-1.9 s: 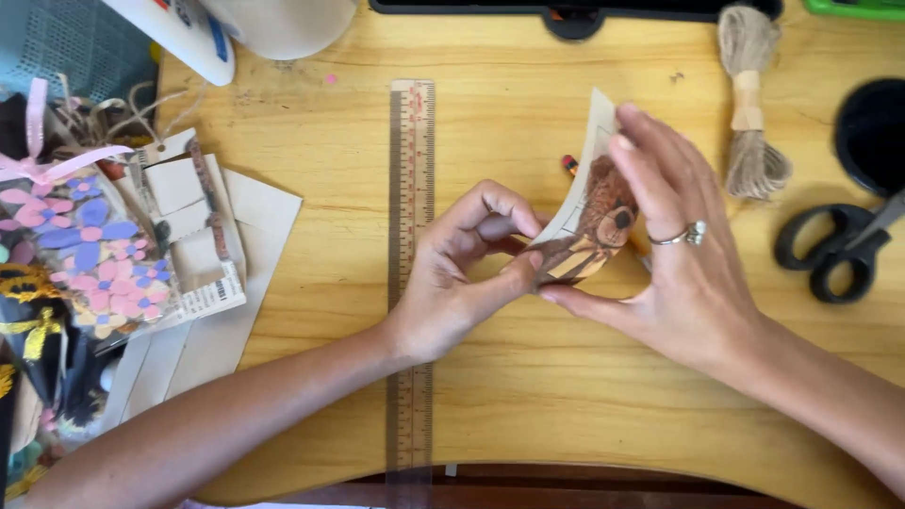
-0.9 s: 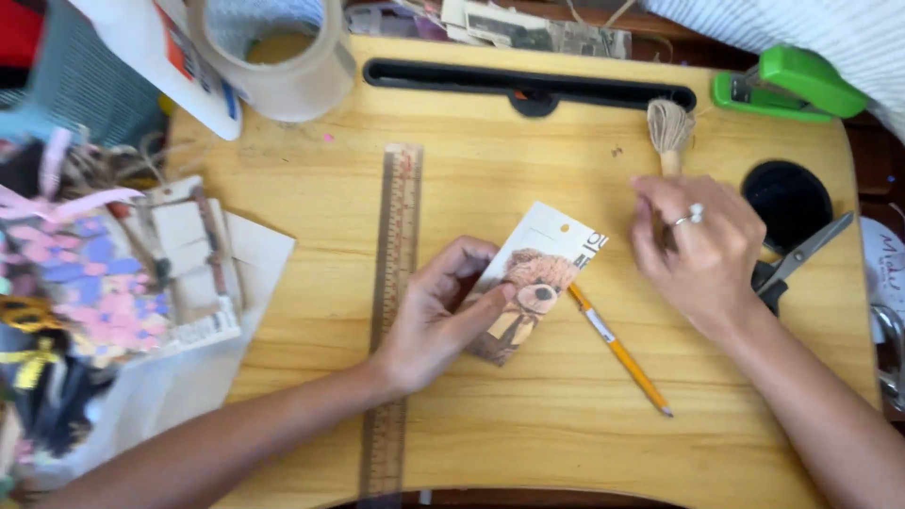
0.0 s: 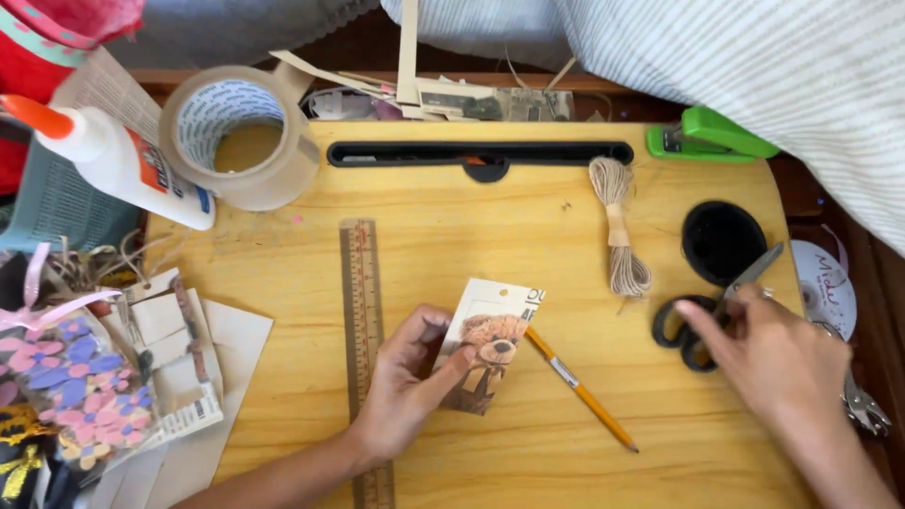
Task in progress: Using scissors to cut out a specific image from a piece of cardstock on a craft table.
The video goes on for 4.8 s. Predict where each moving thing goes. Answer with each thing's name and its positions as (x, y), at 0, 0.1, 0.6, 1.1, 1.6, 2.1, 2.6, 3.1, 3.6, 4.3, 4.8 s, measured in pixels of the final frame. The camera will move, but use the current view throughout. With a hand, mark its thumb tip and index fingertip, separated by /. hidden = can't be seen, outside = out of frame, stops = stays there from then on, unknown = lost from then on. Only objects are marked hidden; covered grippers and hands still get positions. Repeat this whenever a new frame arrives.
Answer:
teddy bear printed cardstock tag: (488, 345) (491, 343) (492, 339) (492, 354) (507, 408) (508, 409) (504, 380) (503, 387) (492, 394) (505, 382) (491, 253)
black-handled scissors: (718, 308) (719, 308) (708, 335) (679, 264) (612, 248) (583, 274) (589, 341) (588, 358) (579, 370) (596, 335) (693, 375)
left hand: (471, 351)/(461, 345) (471, 348)/(461, 343) (476, 351)/(474, 329) (478, 365)/(481, 346) (495, 416)/(488, 390) (499, 421)/(504, 393) (493, 392)/(492, 381) (492, 406)/(471, 331) (488, 393)/(490, 347) (495, 393)/(497, 357) (458, 283)/(472, 267)
right hand: (680, 316)/(737, 322) (682, 329)/(731, 331) (731, 383)/(743, 358) (618, 349)/(622, 322) (544, 310)/(557, 309) (531, 339)/(534, 320) (518, 388)/(542, 349) (522, 390)/(540, 357) (516, 386)/(536, 358) (529, 368)/(548, 347) (660, 387)/(623, 431)

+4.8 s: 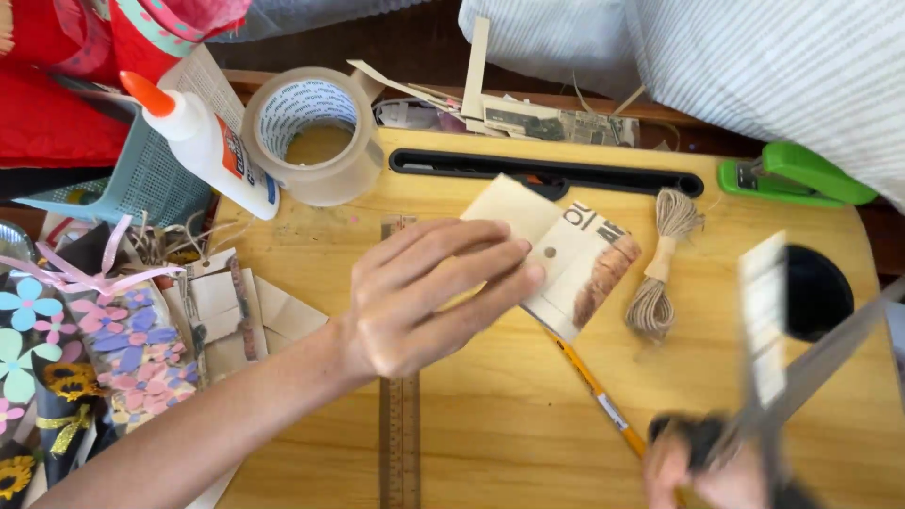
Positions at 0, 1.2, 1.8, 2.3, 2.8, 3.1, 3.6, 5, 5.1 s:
teddy bear printed cardstock tag: (557, 254) (561, 294) (565, 256) (583, 289) (589, 308) (578, 301) (582, 296) (575, 330) (578, 332)
black-handled scissors: (756, 421) (631, 431) (642, 436) (633, 436) (634, 443) (634, 436) (632, 438) (666, 323) (667, 322)
left hand: (520, 284)/(535, 268) (563, 395)/(585, 368) (546, 362)/(561, 343) (525, 406)/(555, 384) (508, 391)/(557, 380) (511, 394)/(557, 378) (520, 397)/(559, 380) (551, 301)/(542, 220) (549, 300)/(546, 227)
right hand: (718, 430)/(672, 477) (628, 474)/(641, 493) (655, 446)/(667, 502) (644, 474)/(663, 508) (646, 490)/(665, 508) (680, 504)/(681, 506) outside (598, 396)/(616, 369) (601, 397)/(620, 372)

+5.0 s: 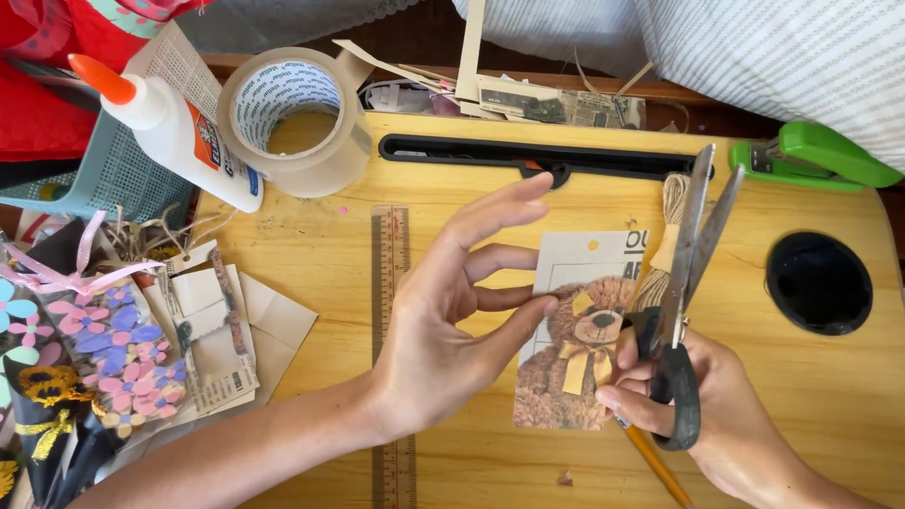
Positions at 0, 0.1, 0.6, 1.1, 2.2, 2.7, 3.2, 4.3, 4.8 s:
teddy bear printed cardstock tag: (578, 329) (581, 332) (573, 336) (571, 331) (587, 289) (650, 305) (712, 311) (549, 167) (645, 274)
black-handled scissors: (676, 318) (677, 318) (689, 326) (696, 325) (688, 318) (623, 363) (653, 379) (657, 426) (636, 414)
left hand: (552, 301)/(541, 214) (549, 300)/(545, 222) (554, 305)/(543, 188) (556, 306)/(563, 224) (516, 275)/(561, 280) (605, 389)/(625, 353) (587, 393)/(612, 383) (487, 227)/(455, 114) (543, 304)/(539, 288)
right hand: (602, 395)/(621, 366) (605, 396)/(626, 370) (614, 398)/(636, 372) (620, 397)/(640, 366) (698, 377)/(675, 336) (650, 371)/(675, 320) (811, 431)/(803, 396) (780, 494)/(605, 403) (716, 500)/(588, 411)

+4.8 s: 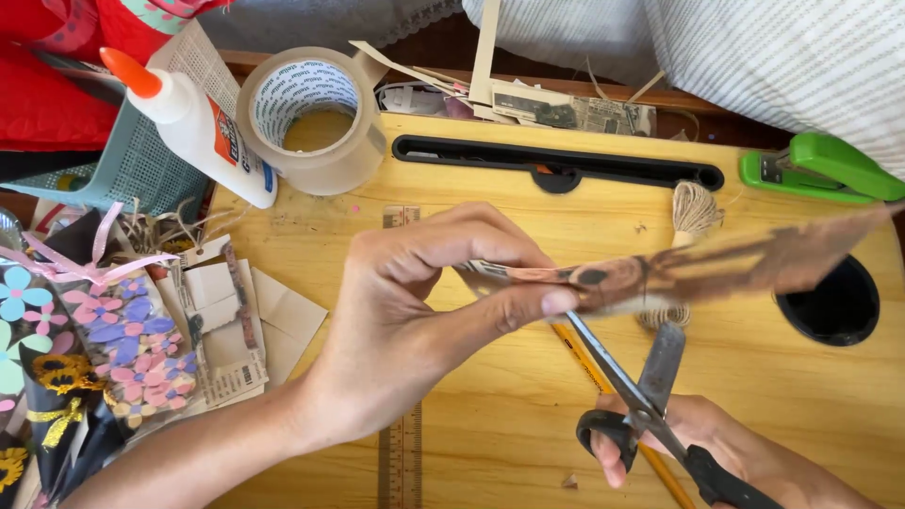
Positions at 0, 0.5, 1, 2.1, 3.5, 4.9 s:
teddy bear printed cardstock tag: (665, 276) (656, 272) (674, 258) (647, 315) (657, 325) (653, 321)
black-handled scissors: (646, 417) (636, 399) (636, 399) (623, 407) (623, 399) (620, 398)
left hand: (562, 303)/(558, 288) (562, 299)/(558, 304) (574, 310)/(574, 301) (566, 339)/(551, 357) (582, 328)/(577, 340) (584, 333)/(578, 338)
right hand: (727, 503)/(597, 414) (694, 492)/(597, 436) (683, 497)/(594, 398) (653, 489)/(604, 458) (655, 494)/(588, 435) (636, 491)/(592, 433)

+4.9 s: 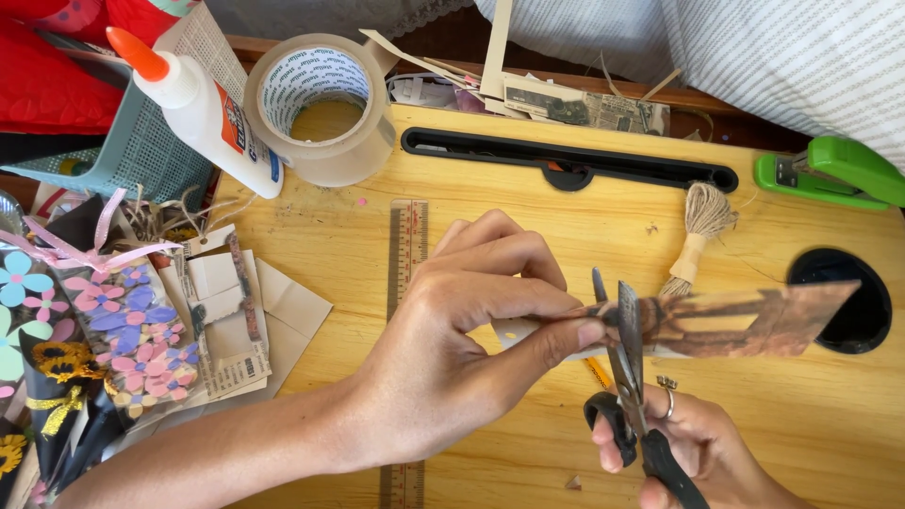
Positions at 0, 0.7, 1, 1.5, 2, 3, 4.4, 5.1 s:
teddy bear printed cardstock tag: (682, 322) (678, 347) (677, 345) (676, 341) (677, 342) (715, 299) (568, 271) (569, 246)
black-handled scissors: (631, 399) (633, 396) (633, 396) (632, 395) (633, 396) (716, 364) (640, 392) (638, 386)
left hand: (608, 333)/(601, 338) (616, 351)/(606, 365) (614, 354)/(606, 357) (612, 351)/(603, 359) (614, 354)/(605, 362) (598, 339)/(607, 327) (590, 315)/(579, 259) (567, 285)/(576, 258)
right hand: (646, 494)/(600, 433) (659, 490)/(597, 433) (653, 492)/(595, 433) (652, 493)/(596, 426) (650, 493)/(596, 429) (719, 488)/(622, 429) (699, 497)/(599, 444) (685, 492)/(603, 383)

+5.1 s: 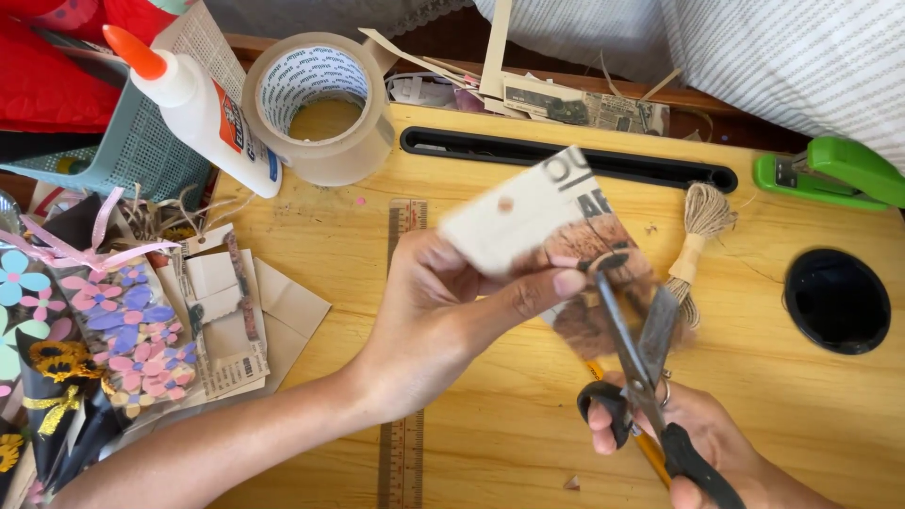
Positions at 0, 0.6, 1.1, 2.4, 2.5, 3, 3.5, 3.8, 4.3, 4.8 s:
teddy bear printed cardstock tag: (573, 247) (572, 287) (557, 301) (564, 286) stops
black-handled scissors: (641, 387) (650, 394) (635, 404) (626, 396) stops
left hand: (571, 287)/(580, 259) (584, 318)/(594, 290) (578, 344)/(583, 331) (597, 331)/(594, 313) (596, 334)/(599, 316) (596, 336)/(585, 330) (597, 334)/(587, 323) (594, 340)/(607, 328) (599, 338)/(591, 332) (598, 336)/(580, 333)
right hand: (688, 494)/(604, 384) (722, 503)/(619, 435) (685, 499)/(597, 418) (663, 497)/(603, 440) (657, 498)/(608, 440) (658, 500)/(602, 445) (655, 499)/(605, 439) (661, 503)/(627, 451) (660, 500)/(623, 445) (656, 499)/(611, 444)

